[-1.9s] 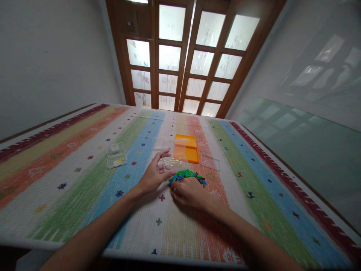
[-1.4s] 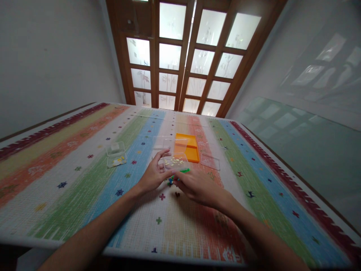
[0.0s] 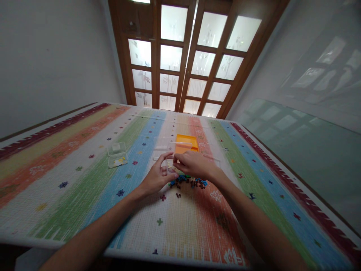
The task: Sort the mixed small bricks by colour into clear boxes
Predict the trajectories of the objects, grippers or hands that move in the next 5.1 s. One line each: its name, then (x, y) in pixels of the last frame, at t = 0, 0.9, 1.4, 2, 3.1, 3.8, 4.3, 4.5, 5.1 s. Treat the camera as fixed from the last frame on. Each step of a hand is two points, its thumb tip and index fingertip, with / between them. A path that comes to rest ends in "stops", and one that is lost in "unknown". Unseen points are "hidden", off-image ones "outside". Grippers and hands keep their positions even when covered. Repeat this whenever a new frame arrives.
clear hinged box with cream bricks: (171, 160) (172, 160) (171, 159) (171, 161) (184, 161) (189, 162) (186, 165) (167, 153) (141, 149)
left hand: (180, 175)/(175, 154) (179, 174)/(175, 153) (179, 174)/(174, 153) (179, 174)/(174, 154) (181, 177)/(175, 154) (180, 175)/(176, 160) (177, 177)/(179, 182) (162, 168)/(163, 172) (139, 161)/(138, 165)
right hand: (175, 164)/(176, 164) (178, 160)/(179, 162) (175, 163)/(177, 164) (172, 159)/(178, 165) (200, 178)/(199, 154) (194, 181)/(198, 156) (191, 184)/(194, 157) (191, 184)/(194, 159) (191, 186)/(191, 163)

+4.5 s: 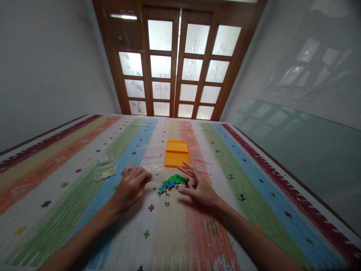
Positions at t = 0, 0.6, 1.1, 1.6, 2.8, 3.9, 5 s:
clear hinged box with cream bricks: (151, 162) (127, 160) (128, 157) stops
clear hinged box for brown bricks: (153, 156) (153, 156) (153, 156) (153, 156) (153, 158) (173, 155) (179, 159)
left hand: (148, 177)/(150, 181) (127, 171)/(126, 176) (129, 168)/(130, 171) (115, 175)/(115, 171) (148, 168)/(150, 165) (168, 163)/(170, 164) (174, 174)/(170, 151)
right hand: (179, 191)/(182, 165) (180, 193)/(178, 169) (185, 182)/(184, 167) (187, 179)/(185, 171) (196, 173)/(191, 172) (193, 174)/(193, 156) (187, 176)/(185, 162)

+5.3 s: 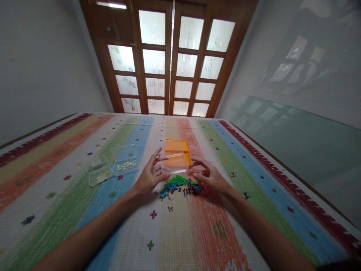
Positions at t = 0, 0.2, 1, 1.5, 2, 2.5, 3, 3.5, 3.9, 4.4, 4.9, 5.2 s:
right hand: (192, 177)/(189, 161) (198, 186)/(196, 182) (201, 187)/(195, 187) (200, 187)/(196, 187) (200, 188)/(195, 187) (201, 186)/(196, 189) (200, 187)/(194, 188) (197, 178)/(196, 179) (175, 170)/(173, 169) (177, 171)/(173, 171) (181, 169)/(175, 169) (180, 171)/(178, 170)

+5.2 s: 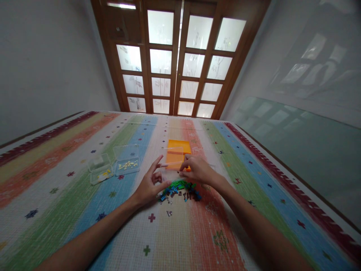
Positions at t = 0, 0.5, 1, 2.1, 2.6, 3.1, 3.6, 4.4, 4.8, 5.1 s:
left hand: (170, 182)/(161, 156) (171, 181)/(162, 156) (170, 182)/(162, 157) (171, 183)/(162, 157) (171, 183)/(162, 157) (171, 183)/(162, 157) (169, 180)/(166, 159) (169, 181)/(168, 162) stops
right hand: (181, 174)/(179, 173) (184, 172)/(180, 172) (185, 173)/(182, 175) (180, 174)/(176, 174) (177, 175)/(175, 175) (174, 174)/(176, 175) (193, 175)/(191, 176) (193, 183)/(193, 184) (179, 170)/(180, 171) (175, 172)/(180, 176)

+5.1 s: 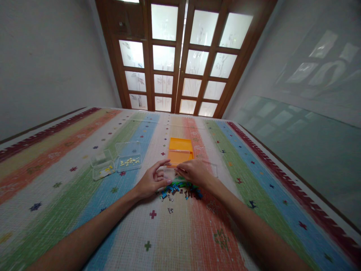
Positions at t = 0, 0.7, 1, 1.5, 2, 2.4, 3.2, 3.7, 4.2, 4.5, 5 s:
right hand: (177, 170)/(182, 174) (179, 171)/(176, 171) (180, 170)/(177, 169) (184, 175)/(182, 173) (185, 175)/(185, 176) (193, 184)/(196, 186) (198, 182)/(200, 187) (200, 184)/(203, 186) (195, 186)/(193, 187) stops

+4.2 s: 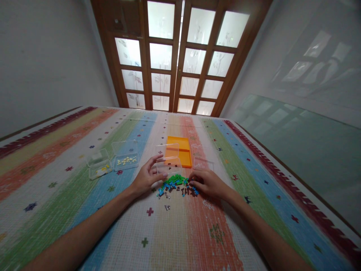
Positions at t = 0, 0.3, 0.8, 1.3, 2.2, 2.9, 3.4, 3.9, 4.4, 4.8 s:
small brown brick: hidden hidden (188, 182) (177, 167) (176, 168) hidden hidden hidden hidden hidden
small brown brick: hidden hidden hidden hidden hidden hidden (188, 185) (186, 171) (174, 168) (174, 170)
right hand: (191, 183)/(190, 184) (191, 183)/(191, 184) (190, 183)/(189, 185) (180, 169)/(179, 170) (191, 186)/(189, 184) (192, 187)/(189, 188) (192, 186)/(189, 186) (189, 172)/(187, 174) (178, 170)/(175, 172) (184, 167)/(186, 170)

